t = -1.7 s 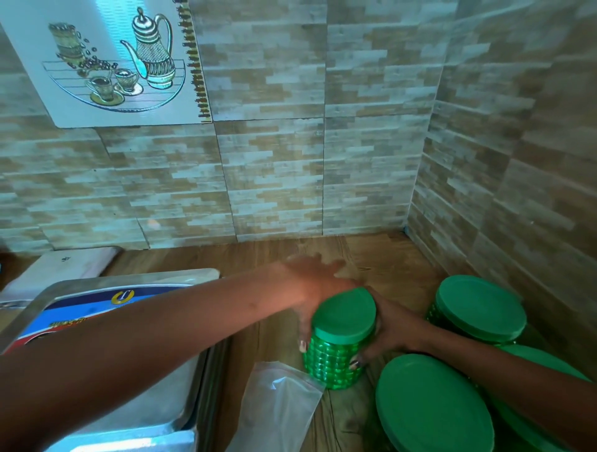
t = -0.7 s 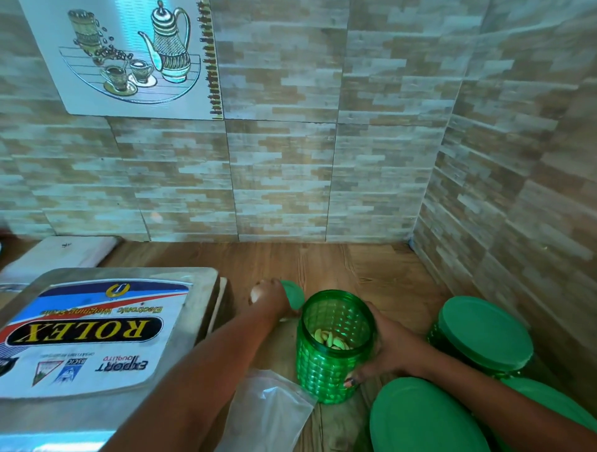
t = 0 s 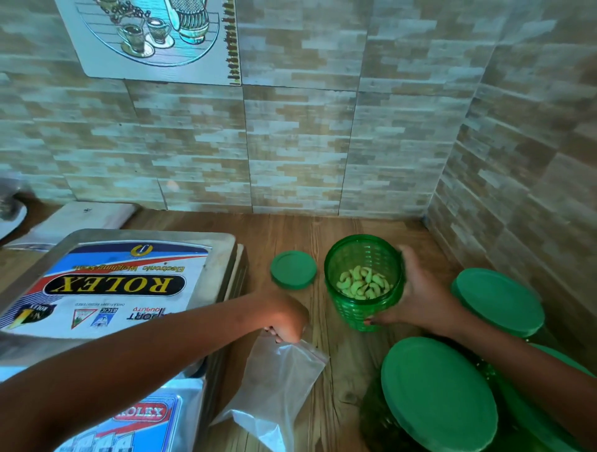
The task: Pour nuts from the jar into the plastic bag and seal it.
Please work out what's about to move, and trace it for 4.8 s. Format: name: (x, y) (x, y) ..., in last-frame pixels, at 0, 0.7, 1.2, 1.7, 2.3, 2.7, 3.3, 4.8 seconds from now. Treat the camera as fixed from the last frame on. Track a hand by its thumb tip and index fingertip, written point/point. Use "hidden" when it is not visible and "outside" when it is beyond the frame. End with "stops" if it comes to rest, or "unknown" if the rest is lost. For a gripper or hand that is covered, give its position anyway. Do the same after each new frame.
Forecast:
green textured jar: (364, 284) (368, 245) (380, 263) (378, 258) (378, 260) (383, 264) (391, 265) (363, 326)
clear zip bag for cashews: (275, 387) (306, 326) (304, 350) (305, 355) (308, 352) (312, 352) (313, 349) (297, 358)
left hand: (279, 335)/(284, 340) (298, 292)/(312, 280) (333, 316)/(327, 297) (316, 317)/(323, 301) (316, 321)/(322, 300) (319, 321)/(321, 296) (319, 323)/(320, 282) (302, 349)/(299, 341)
right hand: (364, 328)/(379, 250) (371, 313)/(371, 199) (396, 298)/(333, 235) (387, 303)/(325, 246) (393, 306)/(328, 250) (407, 301)/(334, 247) (420, 295)/(342, 241) (346, 335)/(337, 296)

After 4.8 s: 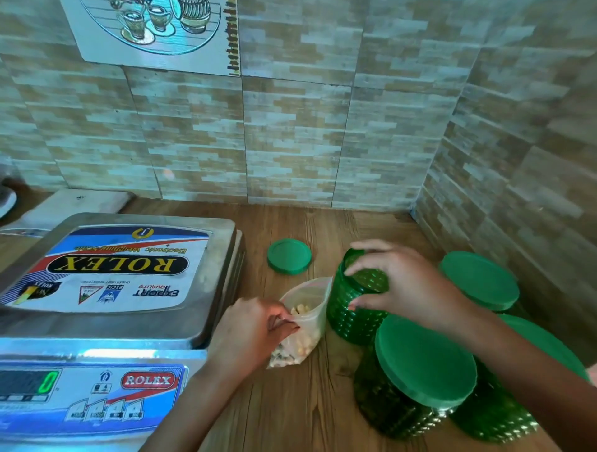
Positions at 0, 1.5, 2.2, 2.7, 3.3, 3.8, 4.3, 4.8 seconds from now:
clear zip bag for cashews: (300, 324) (254, 418) (257, 421) (258, 423) (259, 426) (259, 429) (261, 428) (255, 433)
left hand: (301, 323)/(299, 317) (221, 405)/(228, 375) (220, 390)/(221, 397) (231, 398)/(233, 390) (239, 402)/(241, 396) (244, 402)/(248, 391) (246, 400)/(250, 393) (239, 405)/(250, 396)
right hand: (344, 307)/(335, 272) (314, 413)/(308, 386) (314, 402)/(307, 407) (302, 407)/(300, 408) (292, 411)/(295, 401) (281, 410)/(285, 405) (273, 403)/(275, 407) (266, 408)/(268, 407)

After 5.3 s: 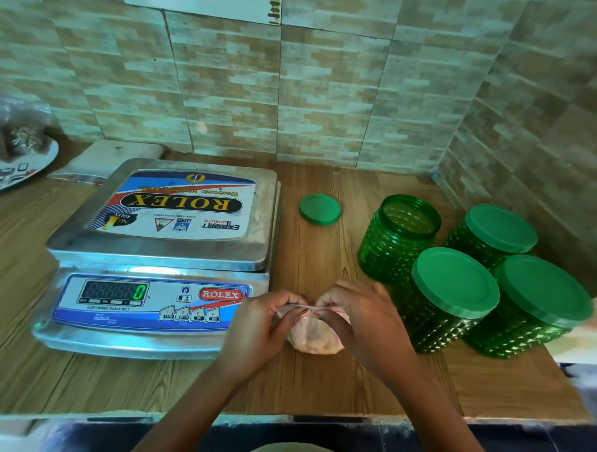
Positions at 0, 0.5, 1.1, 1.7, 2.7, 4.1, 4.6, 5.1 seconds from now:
clear zip bag for cashews: (314, 332) (316, 333) (318, 328) (327, 335) (320, 322) (183, 186) (184, 200) (175, 195)
left hand: (306, 308)/(311, 305) (305, 305)/(308, 303) (284, 300)/(284, 298) (334, 309)/(333, 307) (285, 293)/(282, 287) (157, 193)/(148, 169) (159, 203)/(148, 175) (118, 210)/(133, 186)
right hand: (317, 317)/(316, 314) (320, 306)/(319, 312) (355, 311)/(355, 319) (345, 317)/(344, 316) (366, 301)/(361, 305) (194, 193)/(187, 173) (172, 199)/(191, 182) (172, 210)/(187, 189)

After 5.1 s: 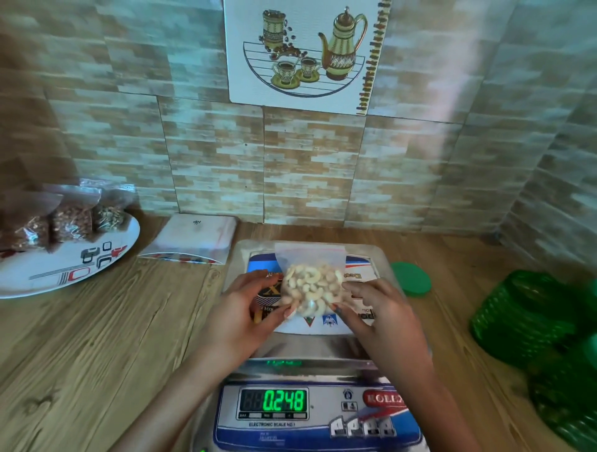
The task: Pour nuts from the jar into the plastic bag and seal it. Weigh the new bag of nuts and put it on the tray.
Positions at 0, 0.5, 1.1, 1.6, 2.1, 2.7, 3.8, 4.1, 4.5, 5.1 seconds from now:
clear zip bag for cashews: (312, 282) (314, 283) (314, 283) (314, 283) (314, 283) (314, 283) (314, 283) (314, 283) (317, 280) (304, 261)
left hand: (294, 311)/(283, 279) (203, 396)/(194, 361) outside/(166, 437) outside/(169, 431) outside/(170, 424) outside/(170, 428) (165, 375)/(175, 356) (257, 252)/(268, 250) (285, 239)/(299, 244) (280, 273)/(262, 221)
right hand: (334, 305)/(339, 280) (439, 371)/(445, 344) (435, 448)/(434, 430) (437, 448)/(441, 423) (446, 445)/(445, 413) outside/(445, 413) (447, 338)/(446, 313) (362, 283)/(360, 267) (334, 273)/(339, 259) (303, 305)/(305, 281)

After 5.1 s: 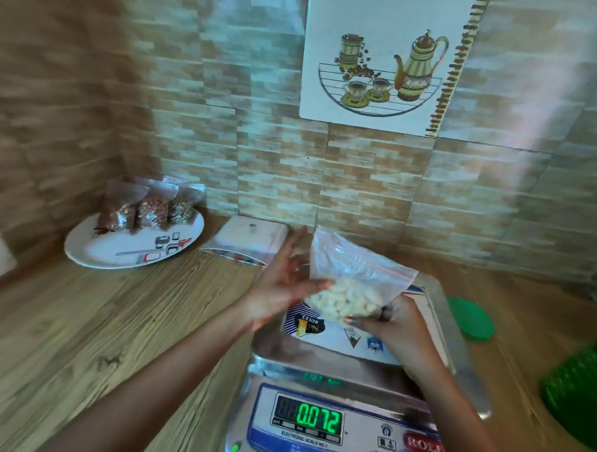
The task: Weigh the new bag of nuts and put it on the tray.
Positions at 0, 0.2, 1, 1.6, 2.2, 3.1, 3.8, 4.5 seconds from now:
clear zip bag for cashews: (354, 280) (331, 276) (135, 232) (153, 211) (161, 216) stops
left hand: (330, 288)/(318, 234) (306, 309)/(309, 273) (118, 250)/(116, 236) (142, 221)/(128, 208) (148, 222)/(145, 202) (133, 250)/(149, 231) (271, 358)/(285, 319) (413, 384)/(426, 351)
right hand: (347, 325)/(353, 300) (328, 316)/(331, 296) (120, 271)/(137, 239) (146, 234)/(162, 218) (156, 230)/(178, 213) (155, 253)/(160, 221) (295, 365)/(308, 311) (439, 402)/(464, 352)

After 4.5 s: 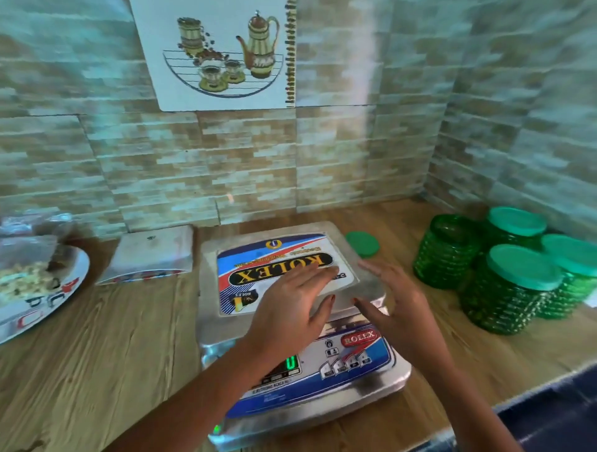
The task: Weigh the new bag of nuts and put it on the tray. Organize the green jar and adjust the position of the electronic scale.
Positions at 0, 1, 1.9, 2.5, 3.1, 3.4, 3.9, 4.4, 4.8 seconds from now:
green textured jar: (447, 252) (447, 252) (447, 252) (456, 253) (455, 255) (454, 255) (455, 254) (460, 252) (481, 246)
green jar lid: (362, 243) (362, 248) (460, 228) (459, 231) (466, 227) (458, 232) (456, 233) (464, 228) (481, 223)
left hand: (333, 296)/(335, 271) (392, 246)/(359, 225) (480, 244)/(466, 213) (480, 263)/(442, 226) (475, 265)/(433, 227) (474, 266)/(432, 228) (475, 265)/(432, 227) (480, 262)/(427, 228) (541, 318)/(483, 265)
right hand: (354, 301)/(357, 259) (480, 238)/(473, 211) (494, 223)/(484, 202) (467, 247)/(427, 220) (455, 218)/(489, 217) (462, 251)/(430, 218) (470, 251)/(426, 217) (476, 245)/(437, 212) (561, 298)/(490, 250)

